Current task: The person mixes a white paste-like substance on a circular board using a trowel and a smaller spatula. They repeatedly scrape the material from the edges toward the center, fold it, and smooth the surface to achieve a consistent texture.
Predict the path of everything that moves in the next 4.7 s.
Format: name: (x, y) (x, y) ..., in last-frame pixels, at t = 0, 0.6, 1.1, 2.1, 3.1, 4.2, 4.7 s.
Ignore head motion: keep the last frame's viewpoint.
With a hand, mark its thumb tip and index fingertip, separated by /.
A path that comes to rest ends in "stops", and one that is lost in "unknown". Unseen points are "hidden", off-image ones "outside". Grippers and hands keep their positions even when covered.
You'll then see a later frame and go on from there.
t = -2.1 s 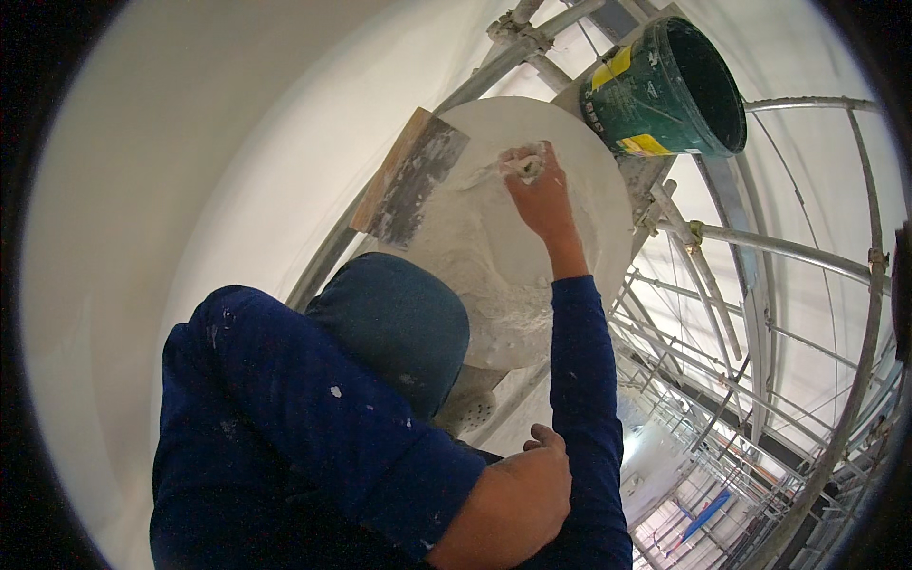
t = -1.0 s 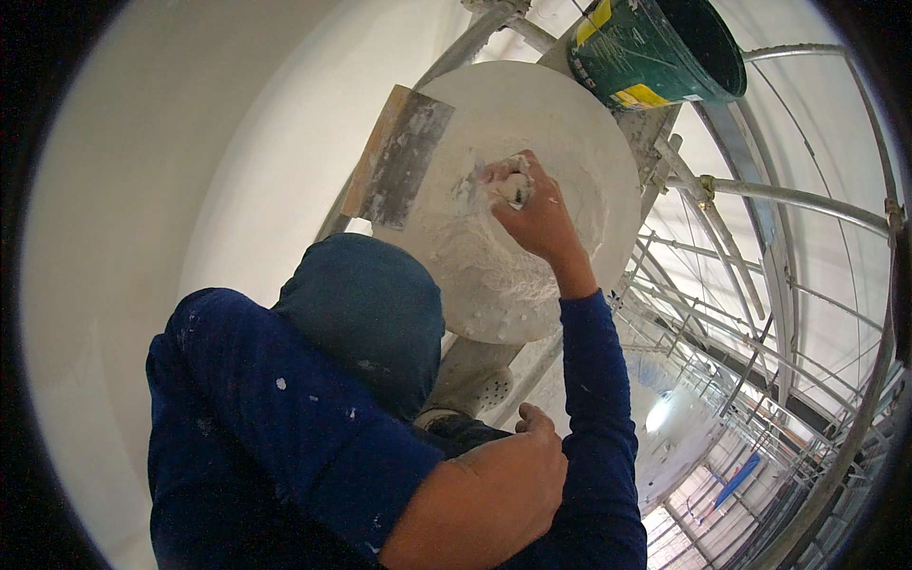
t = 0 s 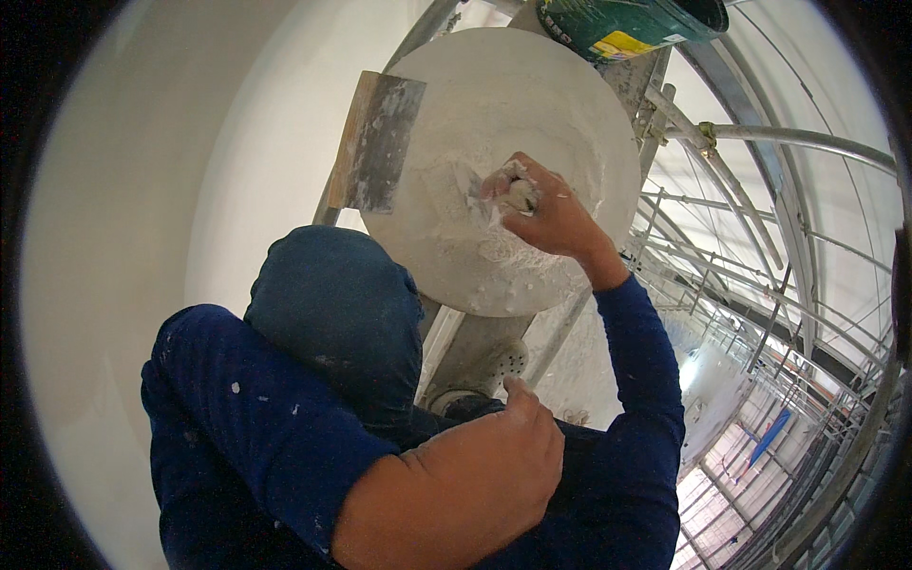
small putty knife with pale handle: (499, 194) (483, 242) (552, 260) (577, 259) (531, 304) (620, 219) (623, 290)
left hand: (533, 483)/(545, 438) (528, 482)/(543, 434) (507, 479)/(532, 431) (493, 462)/(523, 416) (411, 371)/(452, 294) (438, 396)/(467, 320) (403, 383)/(448, 305)
right hand: (504, 217)/(502, 185) (488, 269)/(483, 245) (567, 288)/(552, 262) (590, 275)/(575, 256) (533, 330)/(531, 316) (634, 237)/(632, 243) (647, 310)/(639, 302)

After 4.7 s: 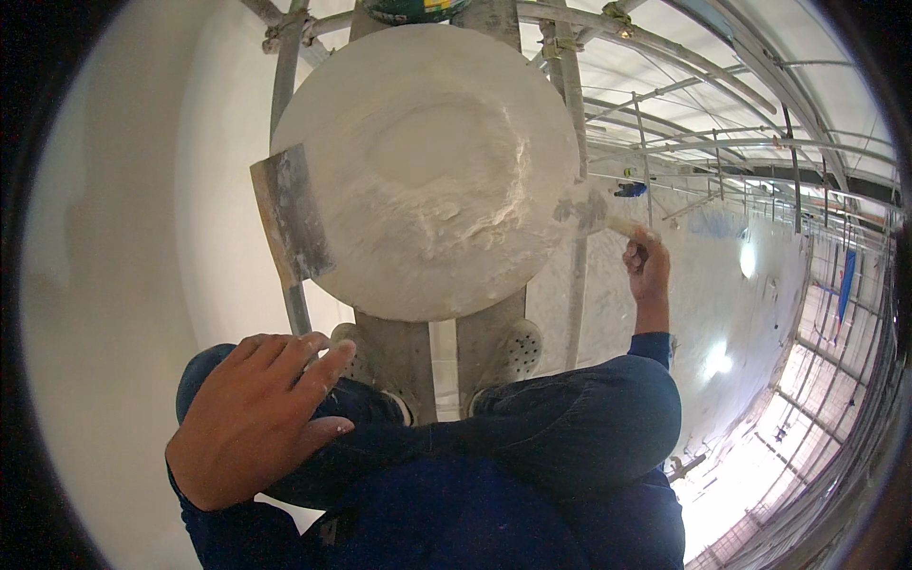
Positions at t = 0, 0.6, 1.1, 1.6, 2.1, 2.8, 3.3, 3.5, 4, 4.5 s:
small putty knife with pale handle: (601, 219) (566, 193) (587, 129) (555, 131) (526, 82) (526, 76) (474, 52) (454, 44) (472, 76) (512, 96)
left hand: (338, 431)/(341, 352) (335, 415)/(331, 337) (345, 419)/(342, 342) (371, 459)/(377, 382) (378, 464)/(385, 389) (391, 475)/(405, 408) (419, 470)/(445, 417) (421, 470)/(450, 418) (419, 472)/(447, 420) (420, 478)/(445, 426)
right hand: (637, 228)/(626, 223) (598, 196)/(587, 193) (639, 124)/(625, 124) (599, 129)/(589, 127) (547, 61)/(551, 69) (525, 67)/(535, 59) (461, 54)/(479, 38) (452, 40)/(470, 14) (485, 81)/(483, 62) (522, 90)/(530, 78)

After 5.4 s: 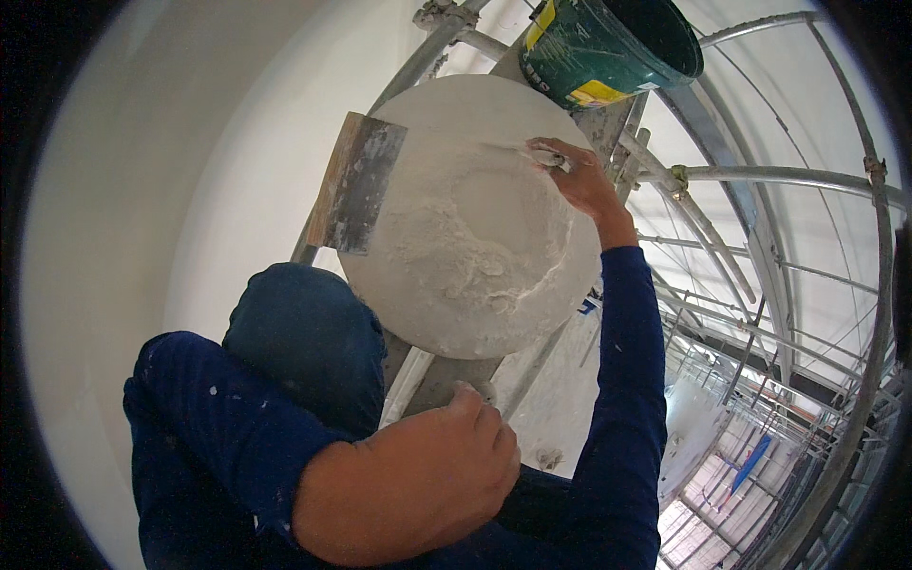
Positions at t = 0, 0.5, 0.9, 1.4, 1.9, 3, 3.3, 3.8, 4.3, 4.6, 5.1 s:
small putty knife with pale handle: (530, 154) (592, 176) (526, 194) (419, 221) (468, 281) (508, 317) (540, 276) (455, 181) (492, 157) (554, 126) (538, 133)
left hand: (484, 485)/(506, 450) (473, 486)/(501, 450) (478, 492)/(501, 455) (469, 487)/(490, 453) (468, 491)/(479, 449) (460, 493)/(488, 452) (464, 487)/(489, 449) (482, 493)/(499, 456) (487, 490)/(495, 448) (482, 496)/(494, 453) (479, 498)/(492, 455)
right hand: (548, 170)/(543, 147) (602, 195)/(611, 178) (544, 201)/(553, 186) (410, 229)/(417, 212) (454, 290)/(452, 263) (507, 329)/(499, 311) (554, 287)/(554, 272) (459, 179)/(475, 167) (473, 154)/(500, 142) (530, 119)/(560, 116) (526, 126)/(550, 116)

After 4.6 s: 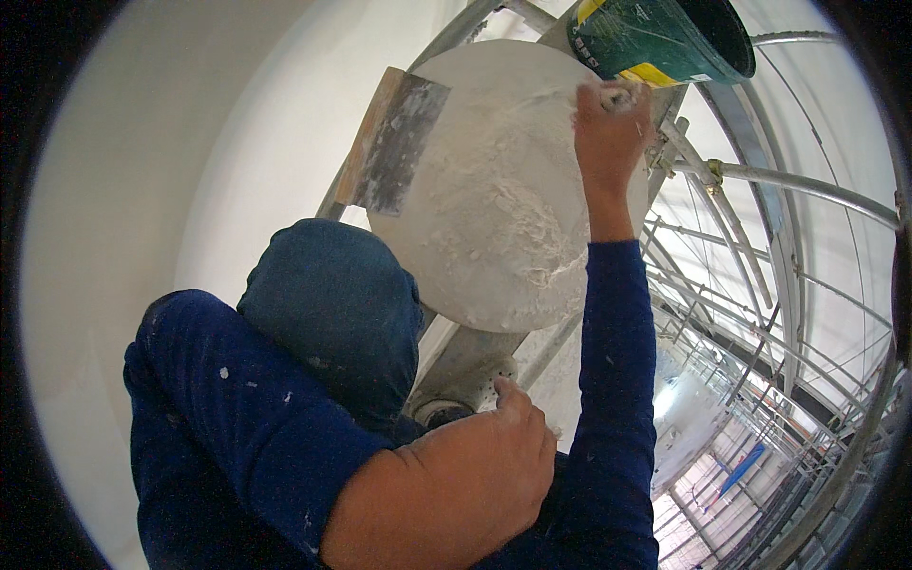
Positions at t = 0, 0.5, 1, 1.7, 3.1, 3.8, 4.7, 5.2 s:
small putty knife with pale handle: (601, 97) (580, 103) (617, 154) (630, 274) (620, 281) (605, 276) (625, 259) (575, 350)
left hand: (518, 487)/(533, 441) (515, 489)/(530, 443) (504, 488)/(525, 444) (463, 460)/(508, 404) (445, 467)/(497, 402) (431, 441)/(490, 367) (454, 462)/(507, 395) (423, 394)/(460, 325)
right hand: (578, 87)/(608, 88) (568, 94)/(592, 87) (639, 136)/(655, 132) (627, 309)/(627, 302) (615, 297)/(616, 305) (614, 289)/(610, 294) (644, 280)/(636, 270) (589, 374)/(583, 362)

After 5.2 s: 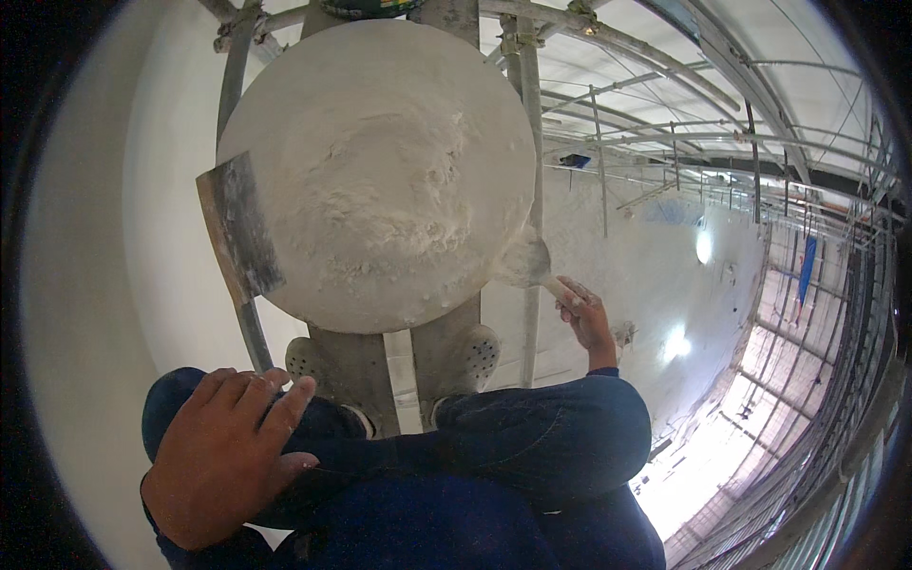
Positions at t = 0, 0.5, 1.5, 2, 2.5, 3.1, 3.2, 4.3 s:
small putty knife with pale handle: (540, 275) (492, 233) (557, 250) (519, 163) (474, 118) (354, 114) (335, 128) (421, 190)
left hand: (310, 464)/(302, 390) (305, 458)/(294, 375) (290, 450)/(272, 370) (297, 441)/(271, 364) (365, 500)/(357, 422) (363, 496)/(369, 443) (366, 497)/(372, 444) (370, 495)/(377, 442)
right hand: (567, 292)/(558, 280) (520, 244)/(511, 236) (580, 271)/(573, 262) (537, 175)/(531, 173) (501, 118)/(505, 111) (374, 123)/(364, 98) (359, 143)/(345, 120) (446, 195)/(415, 176)

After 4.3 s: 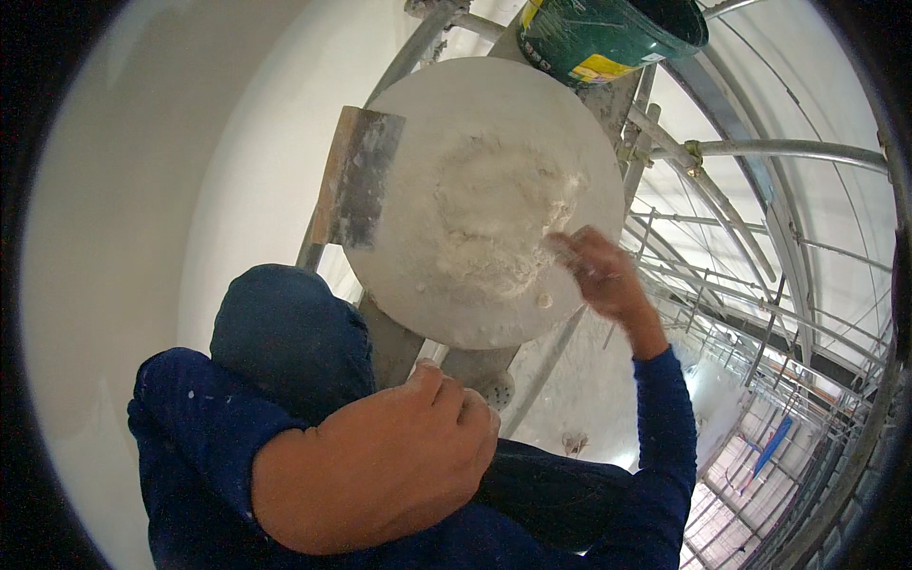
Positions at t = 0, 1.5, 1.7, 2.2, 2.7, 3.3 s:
small putty knife with pale handle: (553, 248) (515, 341) (504, 315) (549, 324) (612, 241) (484, 128)
left hand: (455, 464)/(481, 420) (406, 442)/(430, 367) (418, 453)/(446, 380) (419, 462)/(441, 390) (441, 463)/(463, 419) (451, 505)/(465, 460)
right hand: (568, 262)/(556, 236) (522, 362)/(516, 355) (505, 329)/(500, 323) (558, 332)/(549, 333) (615, 238)/(607, 223) (522, 131)/(513, 121)

